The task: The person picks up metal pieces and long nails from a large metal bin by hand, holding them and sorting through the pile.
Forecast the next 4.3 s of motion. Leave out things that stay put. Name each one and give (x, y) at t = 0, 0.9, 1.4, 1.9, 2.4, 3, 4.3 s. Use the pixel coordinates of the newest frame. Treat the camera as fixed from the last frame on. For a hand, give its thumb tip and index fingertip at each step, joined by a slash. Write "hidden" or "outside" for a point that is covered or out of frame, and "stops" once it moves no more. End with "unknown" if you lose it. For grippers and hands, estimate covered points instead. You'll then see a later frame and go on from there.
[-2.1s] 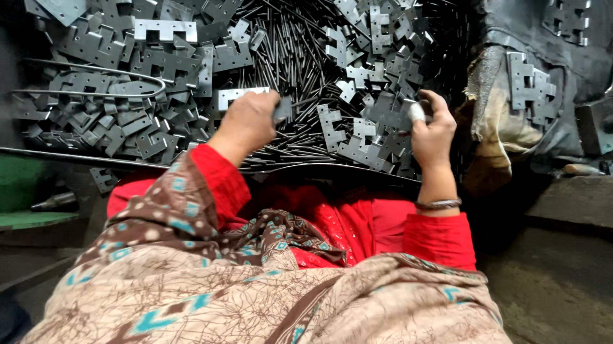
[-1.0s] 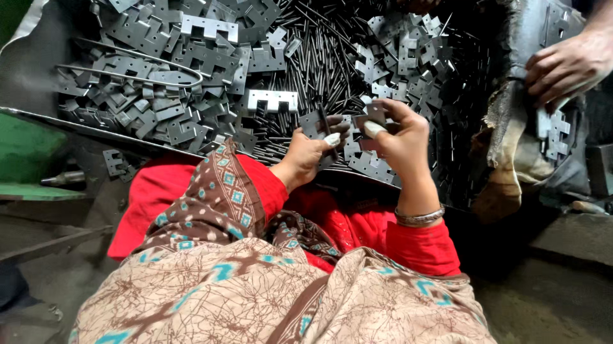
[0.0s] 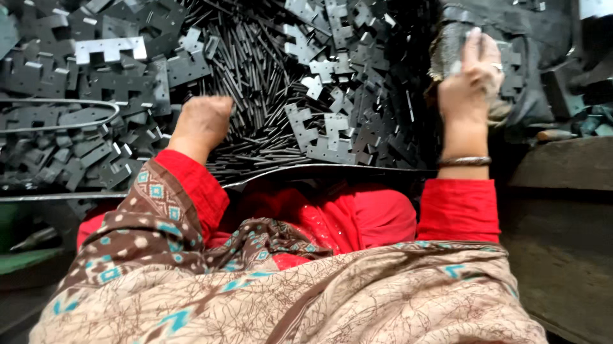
shiny notched hinge leaf: (195, 98) (192, 72) (249, 147) (199, 117) (272, 134) (409, 63) hidden
dark notched hinge leaf: hidden (330, 126) (338, 131) (329, 122) (276, 128) (417, 59) hidden
notched steel hinge leaf: hidden hidden hidden hidden hidden (213, 119) (264, 133)
left hand: (226, 109)/(226, 105) (195, 100)/(184, 74) (246, 154)/(234, 146) (216, 120)/(223, 115) (275, 139)/(274, 124) (206, 127)/(204, 117) (251, 133)/(253, 131)
right hand: (458, 69)/(475, 34) (327, 136)/(330, 112) (342, 130)/(345, 108) (337, 136)/(334, 115) (287, 150)/(281, 124) (417, 84)/(427, 54) (340, 133)/(342, 124)

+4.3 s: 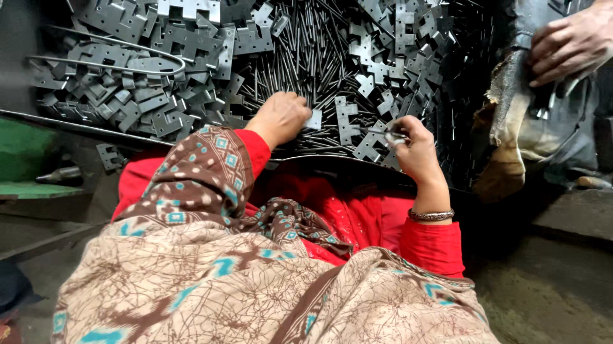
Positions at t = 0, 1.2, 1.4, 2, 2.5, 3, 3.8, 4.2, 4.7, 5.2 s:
notched steel hinge leaf: (311, 119) (318, 137) (349, 125) (464, 112) (566, 100) hidden hidden hidden hidden hidden
notched steel hinge leaf: (385, 133) (331, 141) (367, 118) (479, 110) (577, 103) hidden hidden hidden hidden hidden
notched steel hinge leaf: hidden hidden hidden hidden (291, 126) (297, 108) (291, 38) (308, 67) (305, 74) (317, 119)
dark notched hinge leaf: hidden hidden hidden (404, 148) (376, 139) (382, 139) (380, 134) (371, 130) (370, 130) (365, 106)
long steel nail: hidden (313, 123) (355, 138) (465, 117) (562, 98) hidden hidden hidden hidden hidden
left hand: (300, 116)/(302, 115) (328, 120)/(336, 118) (320, 139)/(316, 112) (197, 102)/(214, 87) (290, 137)/(297, 114) (293, 97)/(301, 95) (304, 55)/(303, 26) (298, 63)/(305, 61) (296, 67)/(303, 65) (316, 105)/(325, 95)
right hand: (389, 136)/(394, 128) (328, 150)/(331, 114) (374, 132)/(373, 103) (560, 102)/(591, 77) (380, 148)/(393, 115) (383, 147)/(389, 116) (385, 136)/(387, 129) (384, 138)/(383, 124) (383, 136)/(382, 121) (371, 127)/(379, 104)

